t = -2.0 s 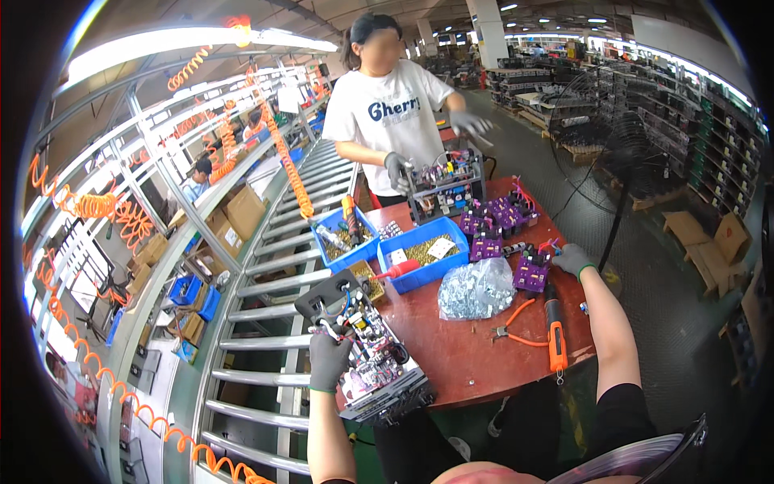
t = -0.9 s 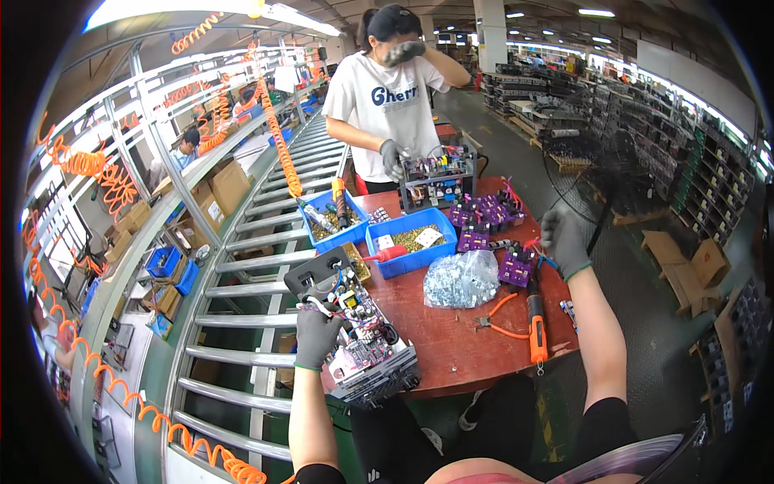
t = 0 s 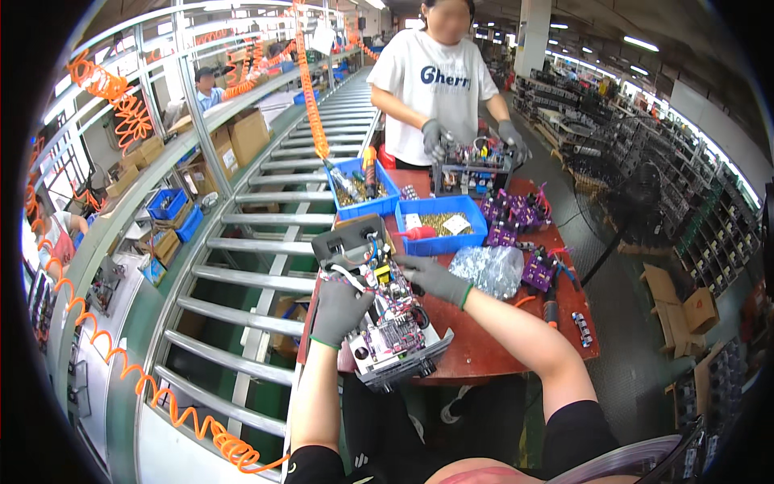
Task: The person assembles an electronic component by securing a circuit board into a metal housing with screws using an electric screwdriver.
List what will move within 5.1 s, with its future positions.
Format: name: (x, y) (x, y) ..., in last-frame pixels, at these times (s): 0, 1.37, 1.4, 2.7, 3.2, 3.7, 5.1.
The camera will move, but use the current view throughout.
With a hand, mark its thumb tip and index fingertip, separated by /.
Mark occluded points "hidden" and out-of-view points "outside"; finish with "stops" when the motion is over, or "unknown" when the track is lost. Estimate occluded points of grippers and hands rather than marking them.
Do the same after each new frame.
open metal housing with electronics: (381, 305) (383, 307) (378, 307) (366, 308) (346, 323) (351, 328) (387, 300)
left hand: (370, 294)/(363, 288) (366, 290)/(360, 283) (365, 292)/(359, 285) (364, 296)/(362, 284) (336, 303)/(335, 293) (325, 307)/(322, 298) (375, 295)/(368, 293)
right hand: (401, 273)/(392, 259) (401, 276)/(393, 257) (399, 277)/(391, 257) (385, 272)/(374, 248) (398, 264)/(385, 259) (401, 286)/(372, 274) (426, 279)/(405, 273)

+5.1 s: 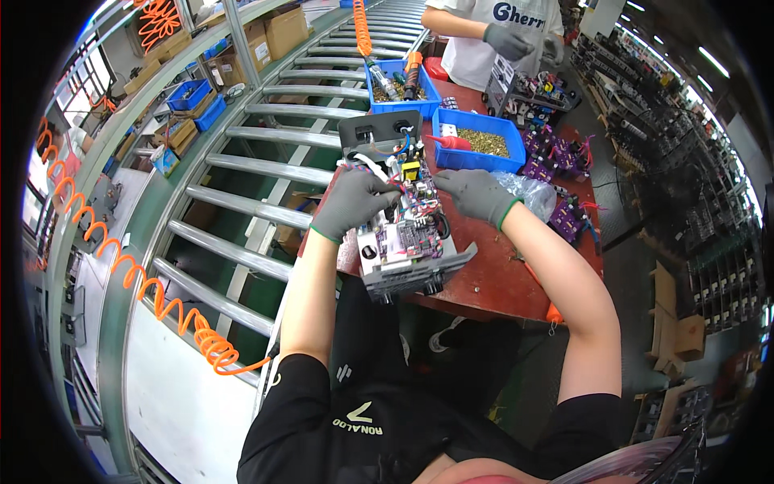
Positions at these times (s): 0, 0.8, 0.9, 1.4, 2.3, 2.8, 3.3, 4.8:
open metal housing with electronics: (405, 208) (402, 208) (394, 211) (408, 206) (413, 217) (446, 217) stops
purple circuit board with red wires: (566, 221) (566, 221) (566, 221) (566, 221) (566, 221) (550, 216) (580, 214) (545, 321)
left hand: (395, 197)/(387, 195) (355, 128)/(364, 130) (347, 130)/(356, 134) (321, 173)/(317, 173) (321, 224)/(304, 202) (373, 290)/(366, 280) (424, 304)/(415, 293) (492, 307)/(512, 216)
right hand: (451, 194)/(430, 183) (398, 315)/(423, 277) (401, 316)/(425, 276) (494, 243)/(483, 220) (566, 222)/(565, 219) (562, 216)/(562, 223) (597, 211)/(594, 213) (533, 354)/(566, 326)

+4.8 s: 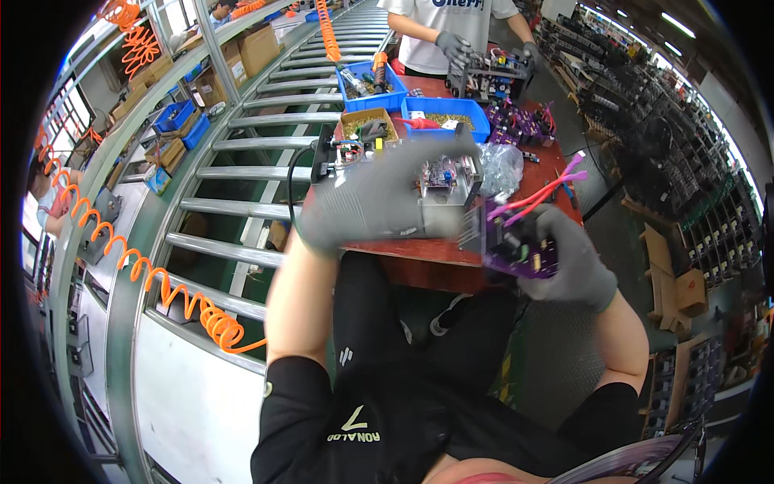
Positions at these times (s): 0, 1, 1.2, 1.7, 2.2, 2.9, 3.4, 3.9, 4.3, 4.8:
open metal housing with electronics: (417, 181) (392, 188) (393, 187) (396, 187) (397, 191) (400, 190) (386, 192) stops
purple circuit board with red wires: (518, 246) (465, 278) (432, 258) (400, 230) (397, 246) (400, 239) (406, 193) (376, 195) (372, 193) (369, 188)
left hand: (458, 222)/(462, 150) (364, 172)/(364, 159) (362, 171)/(363, 161) (360, 190)/(377, 173) (366, 181)/(376, 174) (370, 178)/(374, 166) (363, 171)/(370, 164) stops
right hand: (514, 277)/(536, 240) (480, 305)/(489, 267) (452, 282)/(455, 242) (420, 258)/(422, 217) (416, 273)/(417, 232) (416, 265)/(420, 229) (422, 221)/(426, 184) (395, 213)/(391, 182) (391, 212)/(387, 182) (393, 202)/(384, 176)

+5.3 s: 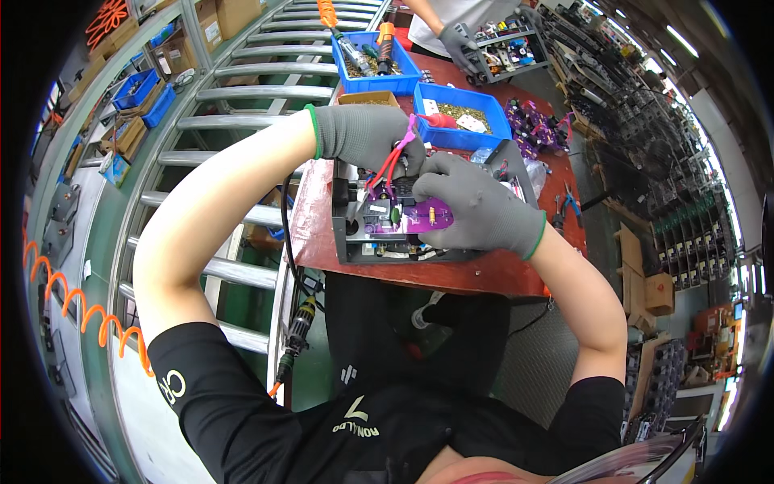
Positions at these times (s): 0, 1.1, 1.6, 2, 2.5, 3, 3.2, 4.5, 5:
right hand: (433, 231)/(424, 198) (428, 234)/(426, 202) (430, 231)/(426, 200) (428, 230)/(424, 200) (422, 236)/(415, 207) (417, 242)/(415, 202) (414, 244)/(414, 209) (390, 254)/(383, 216) (397, 243)/(381, 213)

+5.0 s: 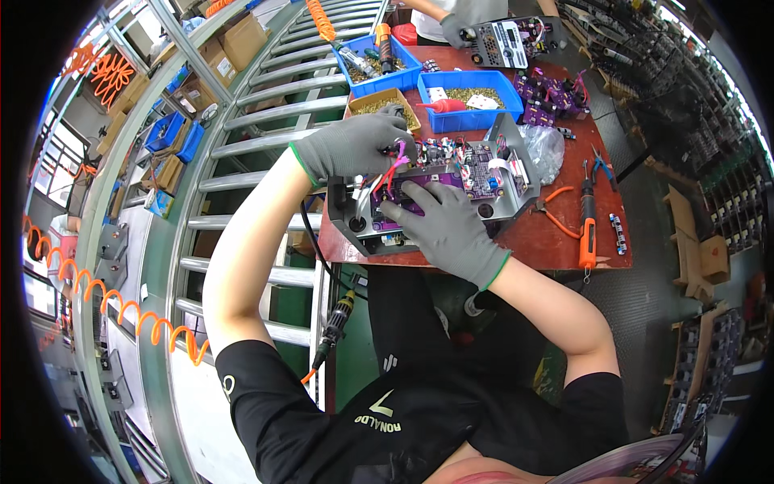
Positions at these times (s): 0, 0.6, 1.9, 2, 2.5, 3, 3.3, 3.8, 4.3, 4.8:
left hand: (399, 166)/(408, 154) (376, 174)/(386, 148) (389, 177)/(395, 162) (389, 178)/(395, 164) (386, 165)/(387, 157) (378, 169)/(377, 152) (385, 181)/(385, 166) (384, 174)/(386, 160) (362, 144)/(365, 137) (573, 169)/(569, 143)
right hand: (408, 231)/(387, 206) (452, 219)/(451, 209) (433, 172)/(427, 152) (427, 168)/(420, 147) (402, 159)/(396, 146) (399, 168)/(396, 155) (407, 173)/(397, 161) (402, 159)/(402, 154) (407, 167)/(401, 158) (423, 141)/(409, 124)

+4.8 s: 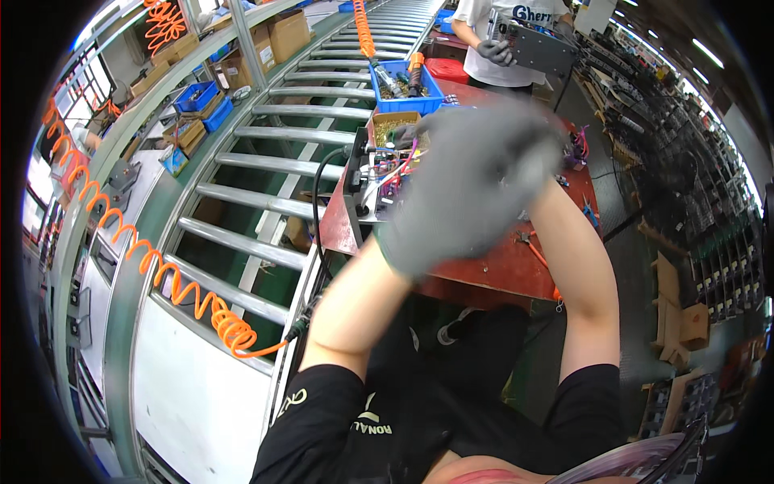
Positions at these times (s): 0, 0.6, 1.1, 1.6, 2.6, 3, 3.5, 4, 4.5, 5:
open metal housing with electronics: (393, 188) (393, 188) (393, 188) (427, 201) (422, 200) (417, 205) stops
left hand: (533, 163)/(533, 147) (401, 354)/(395, 353) (353, 362)/(348, 355) (344, 180)/(348, 167) (369, 161)/(371, 151) (395, 157)/(394, 149) (417, 169)/(428, 163) (408, 167)/(422, 167) (387, 169)/(404, 156) (425, 124)/(429, 114)
right hand: (422, 150)/(413, 135) (411, 199)/(401, 183) (421, 192)/(417, 186) (414, 197)/(412, 195) (418, 215)/(416, 202) (411, 185)/(408, 167) (424, 204)/(412, 198) (427, 209)/(420, 192) (408, 202)/(410, 184) (438, 180)/(433, 179)

